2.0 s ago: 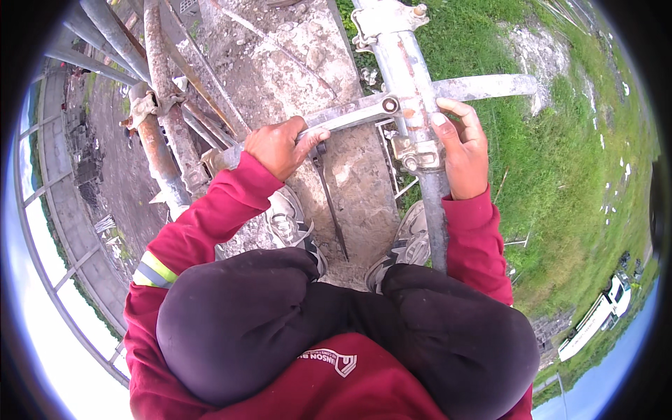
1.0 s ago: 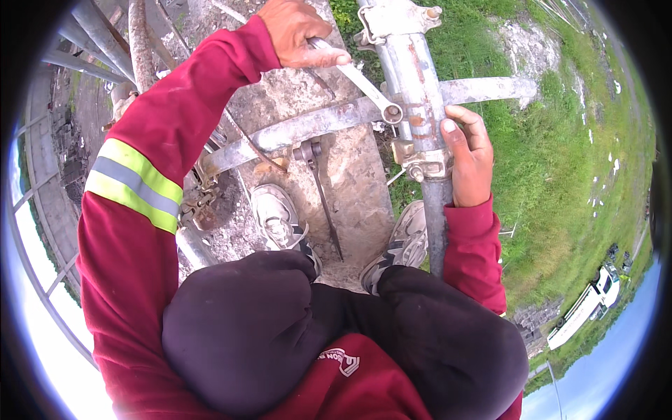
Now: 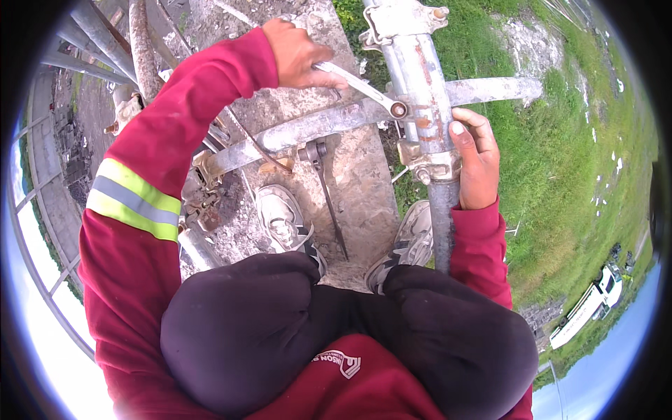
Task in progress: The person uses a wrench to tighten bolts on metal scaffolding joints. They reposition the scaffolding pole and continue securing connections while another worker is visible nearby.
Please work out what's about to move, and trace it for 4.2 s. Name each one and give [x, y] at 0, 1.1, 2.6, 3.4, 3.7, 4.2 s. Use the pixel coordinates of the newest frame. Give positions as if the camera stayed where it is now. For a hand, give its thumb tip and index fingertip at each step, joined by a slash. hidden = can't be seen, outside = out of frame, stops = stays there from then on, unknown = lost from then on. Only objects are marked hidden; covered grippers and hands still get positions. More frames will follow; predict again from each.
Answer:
silver combination wrench: [346, 77] [348, 153] [338, 155] [377, 163] [392, 161] [378, 157]
left hand: [337, 88]/[307, 66] [341, 167]/[328, 182] [329, 168]/[328, 183] [376, 179]/[384, 176] [391, 179]/[401, 179] [374, 173]/[377, 179]

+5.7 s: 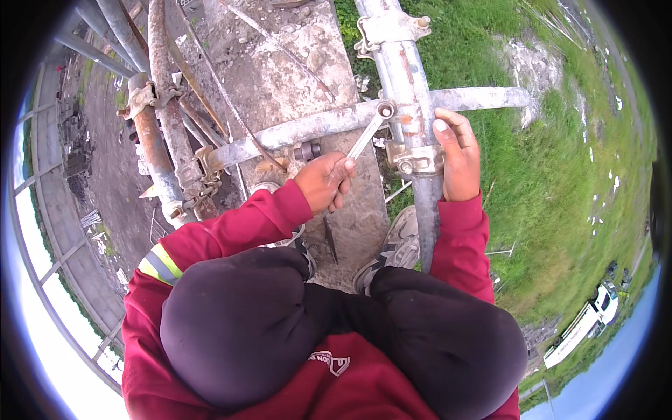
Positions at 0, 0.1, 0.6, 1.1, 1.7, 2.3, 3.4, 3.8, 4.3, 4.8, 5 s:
silver combination wrench: [356, 150] [364, 153] [380, 164] [343, 133] [353, 77] [332, 143] [342, 118] [348, 82] [368, 160] [379, 161] [369, 160]
left hand: [352, 161]/[350, 180] [361, 163]/[362, 181] [381, 169]/[384, 186] [352, 136]/[337, 140] [349, 86]/[332, 59] [328, 153]/[312, 159] [337, 124]/[332, 123] [336, 81]/[323, 69] [363, 172]/[362, 189] [379, 174]/[382, 190] [370, 172]/[369, 188]
right hand: [436, 124]/[434, 112] [437, 126]/[436, 112] [441, 126]/[440, 116] [404, 138]/[409, 115] [385, 113]/[373, 118] [356, 131]/[338, 132] [358, 105]/[322, 119] [356, 86]/[326, 90] [457, 159]/[448, 131] [423, 166]/[449, 134] [417, 165]/[451, 129]

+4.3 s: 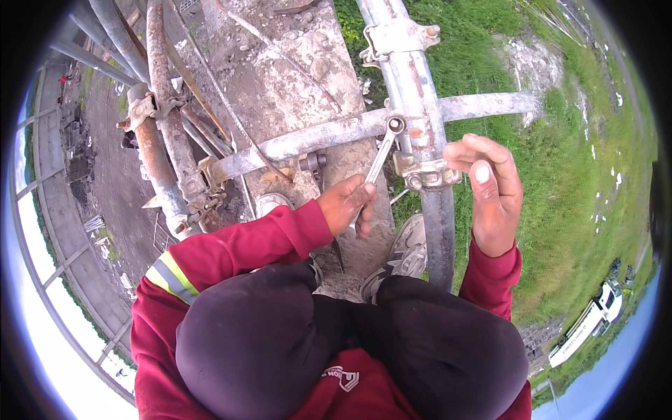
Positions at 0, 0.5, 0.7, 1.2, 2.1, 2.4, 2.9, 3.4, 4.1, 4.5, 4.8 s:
silver combination wrench: [375, 171] [386, 172] [376, 171] [395, 175] [346, 118] [344, 119] [387, 168] [387, 174] [344, 136] [345, 141] [343, 153]
left hand: [370, 184]/[370, 200] [386, 186]/[389, 201] [377, 183]/[376, 199] [401, 182]/[406, 200] [352, 122]/[328, 133] [349, 123]/[314, 138] [388, 169]/[394, 189] [379, 162]/[386, 199] [352, 134]/[319, 158] [354, 139]/[329, 156] [351, 153]/[333, 178]
right hand: [467, 176]/[458, 146] [432, 179]/[458, 147] [425, 177]/[459, 140] [427, 174]/[454, 141] [417, 166]/[447, 134] [417, 169]/[446, 133] [422, 170]/[445, 133] [426, 170]/[447, 135] [419, 169]/[445, 138] stops

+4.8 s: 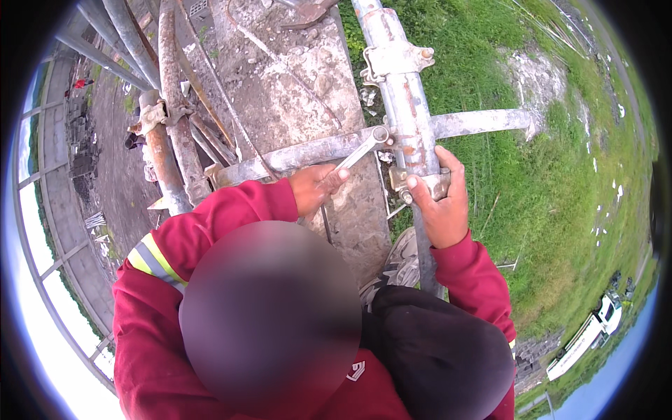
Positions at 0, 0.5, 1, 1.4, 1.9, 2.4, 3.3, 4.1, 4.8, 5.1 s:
silver combination wrench: [342, 167] [392, 185] [377, 182] [377, 181] [378, 185] [341, 151] [338, 149] [389, 185] [392, 188] [372, 186]
left hand: [349, 167]/[332, 191] [391, 185]/[403, 202] [380, 184]/[383, 200] [381, 183]/[378, 202] [369, 180]/[369, 217] [347, 146]/[306, 168] [350, 155]/[327, 165] [390, 183]/[397, 203] [381, 177]/[390, 218] [373, 170]/[359, 211]
right hand: [412, 180]/[439, 150] [414, 179]/[439, 148] [415, 181]/[440, 150] [415, 179]/[440, 148] [418, 180]/[444, 153] [412, 192]/[441, 164] [408, 182]/[435, 150] [413, 179]/[436, 148] [417, 188]/[442, 157] [415, 196]/[443, 162]

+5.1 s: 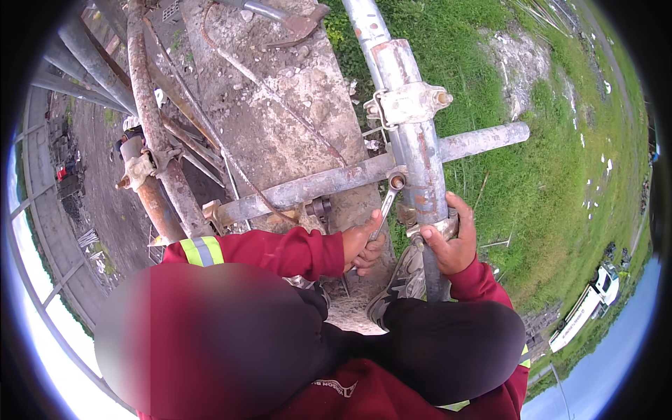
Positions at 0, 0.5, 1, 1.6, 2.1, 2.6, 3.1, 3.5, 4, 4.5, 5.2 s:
silver combination wrench: [380, 218] [359, 204] [358, 201] [365, 207] [392, 211] [394, 206] [398, 217] [370, 214] [371, 213] [356, 212] [355, 217]
left hand: [380, 202]/[369, 245] [362, 205]/[344, 224] [362, 203]/[348, 222] [371, 216]/[364, 228] [393, 210]/[399, 224] [393, 208]/[405, 221] [387, 205]/[397, 243] [371, 202]/[357, 243] [374, 199]/[350, 240] [349, 226]/[331, 243] [355, 250]/[349, 245]
right hand: [423, 230]/[449, 194] [420, 228]/[446, 193] [418, 223]/[441, 186] [420, 218]/[444, 182] [425, 216]/[445, 181] [426, 217]/[446, 181] [430, 218]/[451, 184] [424, 230]/[448, 193] [430, 234]/[453, 197] [431, 235]/[454, 197] [353, 214]/[316, 150]

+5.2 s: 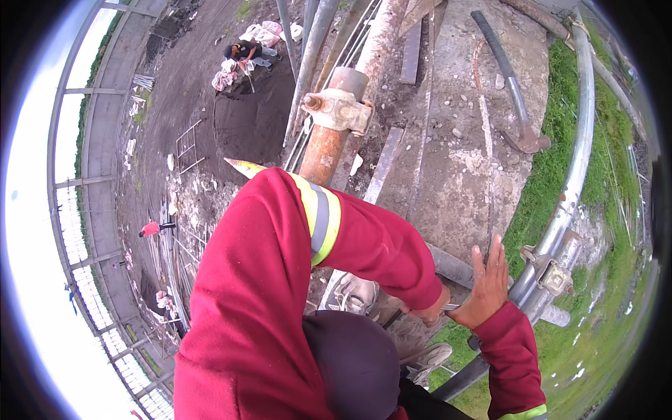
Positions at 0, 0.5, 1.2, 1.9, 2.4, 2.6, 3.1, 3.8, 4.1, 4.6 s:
silver combination wrench: [449, 307] [455, 290] [465, 281] [448, 282] [253, 177] [236, 208] [277, 225] [245, 138] [510, 196] [544, 293]
left hand: [422, 326]/[419, 319] [442, 303]/[432, 296] [461, 283]/[443, 276] [445, 293]/[431, 263] [253, 204]/[255, 203] [232, 215]/[242, 219] [270, 229]/[278, 230] [241, 159]/[254, 152] [513, 229]/[485, 195] [545, 310]/[526, 288]
right hand: [450, 303]/[476, 245] [457, 288]/[492, 234] [463, 277]/[488, 227] [549, 215]/[582, 188] [556, 212]/[580, 185] [568, 226]/[596, 199] [581, 230]/[599, 206] [582, 152]/[595, 141] [550, 163]/[569, 143] [542, 161]/[557, 143]

